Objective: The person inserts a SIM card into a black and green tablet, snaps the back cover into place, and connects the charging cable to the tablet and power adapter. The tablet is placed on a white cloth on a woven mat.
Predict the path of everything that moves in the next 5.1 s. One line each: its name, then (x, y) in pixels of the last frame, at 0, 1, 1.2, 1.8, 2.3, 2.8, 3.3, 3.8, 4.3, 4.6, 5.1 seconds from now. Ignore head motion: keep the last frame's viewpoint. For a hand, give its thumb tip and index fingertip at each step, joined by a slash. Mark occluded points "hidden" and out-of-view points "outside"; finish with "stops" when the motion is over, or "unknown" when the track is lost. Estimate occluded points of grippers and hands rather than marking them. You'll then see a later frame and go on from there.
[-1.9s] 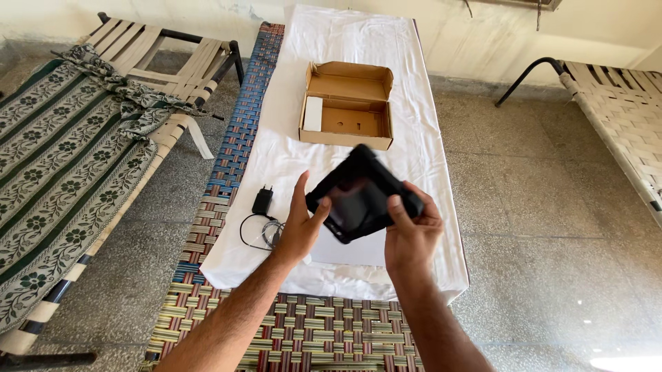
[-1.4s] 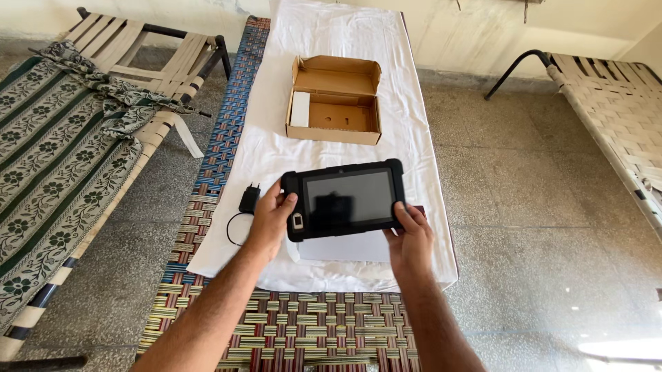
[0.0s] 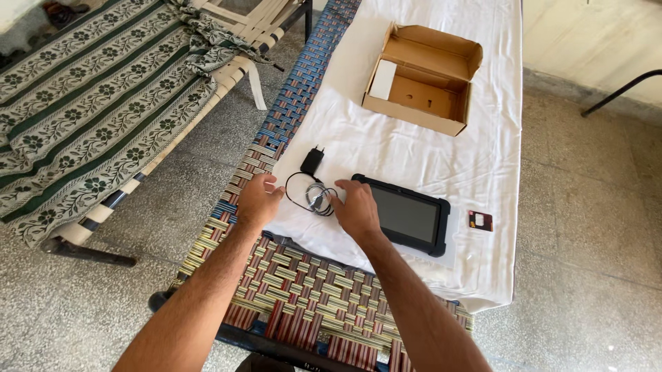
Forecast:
black charging cable: (312, 195) (335, 176) (349, 178) (382, 178) (343, 156) (349, 135) (353, 127) (355, 125) (405, 124) (386, 157) (397, 156)
small clear plastic bag: (320, 196) (363, 191) (373, 192) (389, 190) (422, 166) (413, 94) (402, 94) (398, 97) stops
left hand: (283, 190)/(273, 181) (311, 148)/(315, 151) (320, 151)/(321, 158) (341, 149)/(335, 169) (334, 145)/(335, 150) (354, 139)/(352, 145) (352, 132)/(352, 141) (354, 128)/(362, 137) (366, 146)/(364, 154) (385, 159)/(384, 164) (364, 154)/(360, 163)
right hand: (331, 197)/(339, 184) (383, 194)/(384, 187) (394, 195)/(395, 189) (414, 190)/(414, 184) (439, 173)/(440, 171) (432, 106)/(434, 101) (406, 99)/(408, 99) (381, 120)/(378, 118) (429, 154)/(432, 150) (392, 169)/(395, 159) (420, 176)/(426, 164)

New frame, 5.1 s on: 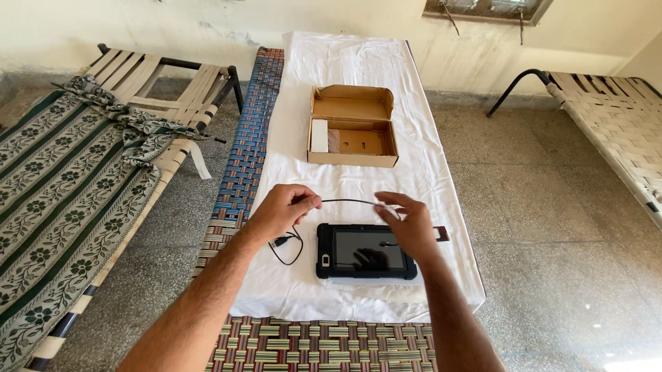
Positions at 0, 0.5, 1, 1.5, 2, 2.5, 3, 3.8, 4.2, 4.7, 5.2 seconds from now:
black charging cable: (346, 200) (350, 196) (352, 185) (347, 193) (350, 208) (354, 196) (350, 198) (367, 209) (368, 225) (376, 223) (383, 229)
black power adapter: (278, 226) (278, 226) (278, 226) (278, 226) (278, 226) (278, 226) (277, 223) (312, 206) (346, 228) (361, 247) (360, 249)
left hand: (319, 200)/(318, 209) (320, 199)/(316, 209) (335, 211)/(330, 212) (309, 202)/(306, 210) (303, 213)/(304, 207) (316, 212)/(321, 212) (266, 228)/(285, 212) (322, 229)/(313, 198) (352, 256)/(343, 214) (357, 274)/(356, 224) (355, 276)/(354, 227)
right hand: (375, 206)/(376, 193) (383, 200)/(378, 200) (352, 221)/(359, 197) (377, 198)/(379, 195) (388, 194)/(394, 194) (344, 226)/(345, 210) (340, 217)/(338, 204) (390, 227)/(396, 210) (369, 250)/(376, 229) (360, 265)/(369, 247) (360, 269)/(367, 248)

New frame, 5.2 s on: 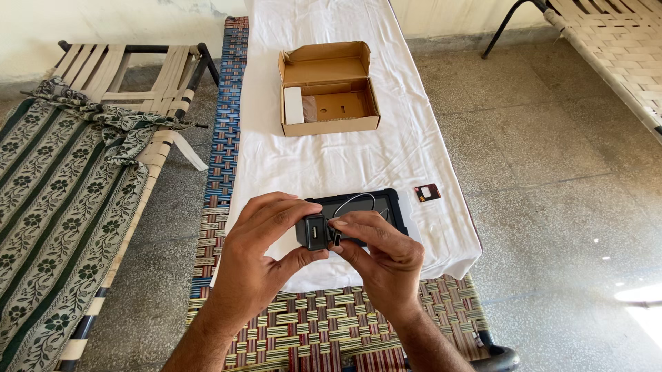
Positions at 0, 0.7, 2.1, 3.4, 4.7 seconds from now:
black charging cable: (354, 203) (365, 209) (437, 234) (335, 156) (315, 215)
black power adapter: (314, 231) (315, 230) (301, 224) (234, 197) (252, 230)
left hand: (326, 258)/(317, 206) (323, 256)/(316, 203) (314, 250)/(319, 207) (255, 211)/(245, 187) (307, 220)/(307, 218)
right hand: (335, 247)/(338, 226) (341, 244)/(344, 221) (345, 232)/(350, 228) (398, 184)/(400, 184) (313, 236)/(311, 221)

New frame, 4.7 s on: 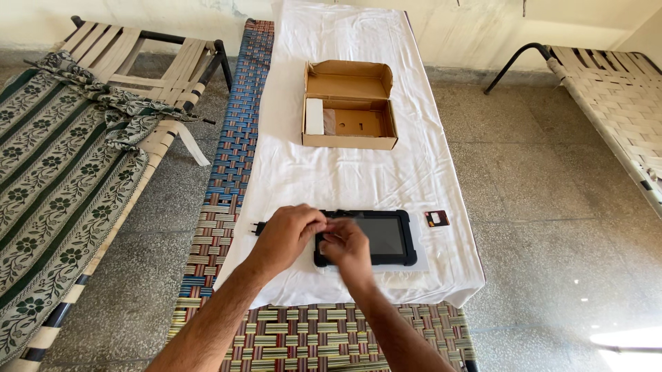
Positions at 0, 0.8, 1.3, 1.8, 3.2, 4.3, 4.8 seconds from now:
black rugged tablet: (367, 238) (367, 238) (362, 237) (359, 232) (337, 183) (303, 172) (316, 181)
black charging cable: (329, 222) (346, 245) (349, 280) (347, 276) (329, 280) (319, 253) (318, 234)
left hand: (323, 226)/(322, 224) (319, 265)/(312, 265) (324, 251)/(316, 240) (308, 233)/(302, 226) (313, 191)/(314, 180) (208, 171)/(239, 153) (271, 186)/(247, 154)
right hand: (323, 242)/(324, 227) (399, 213)/(389, 211) (398, 237)/(401, 232) (395, 243)/(409, 237) (373, 216)/(363, 221) (358, 209)/(360, 201) (360, 201)/(373, 183)

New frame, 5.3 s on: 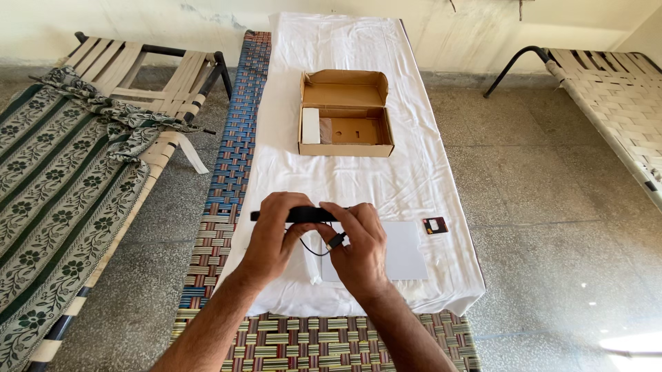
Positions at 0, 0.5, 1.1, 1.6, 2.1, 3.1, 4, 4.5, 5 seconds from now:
black rugged tablet: (305, 215) (308, 215) (283, 213) (287, 215) (293, 215) (293, 210) (284, 211) (280, 210) (283, 219)
black charging cable: (317, 251) (318, 253) (313, 244) (313, 239) (310, 239) (307, 249) (338, 228) (347, 217) (354, 251)
left hand: (316, 224)/(309, 206) (292, 233)/(278, 211) (268, 228)/(254, 208) (273, 235)/(259, 211) (280, 236)/(265, 212) (285, 242)/(265, 217) (296, 244)/(279, 222) (310, 249)/(295, 224) (320, 243)/(322, 217)
right hand: (319, 225)/(328, 201) (345, 221)/(351, 196) (377, 235)/(366, 238) (377, 254)/(366, 255) (370, 244)/(357, 246) (371, 233)/(358, 237) (349, 230)/(342, 217) (354, 230)/(344, 217) (320, 245)/(322, 203)

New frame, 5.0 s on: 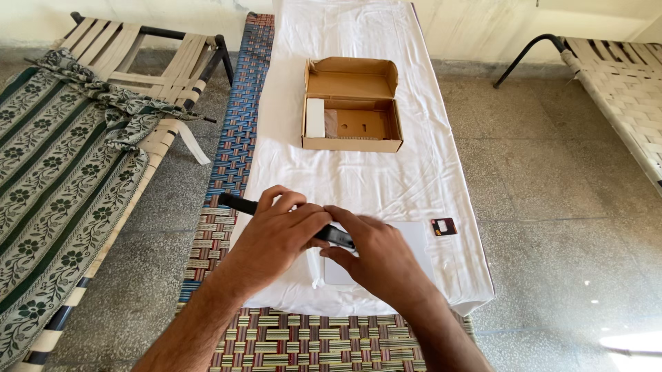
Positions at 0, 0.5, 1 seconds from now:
black rugged tablet: (287, 219) (310, 213) (230, 197)
black charging cable: (361, 254) (364, 276) (287, 293)
left hand: (325, 245)/(328, 218) (282, 182)/(249, 154) (178, 209)/(211, 189)
right hand: (325, 248)/(329, 204) (347, 223)/(347, 209) (279, 235)/(276, 226)

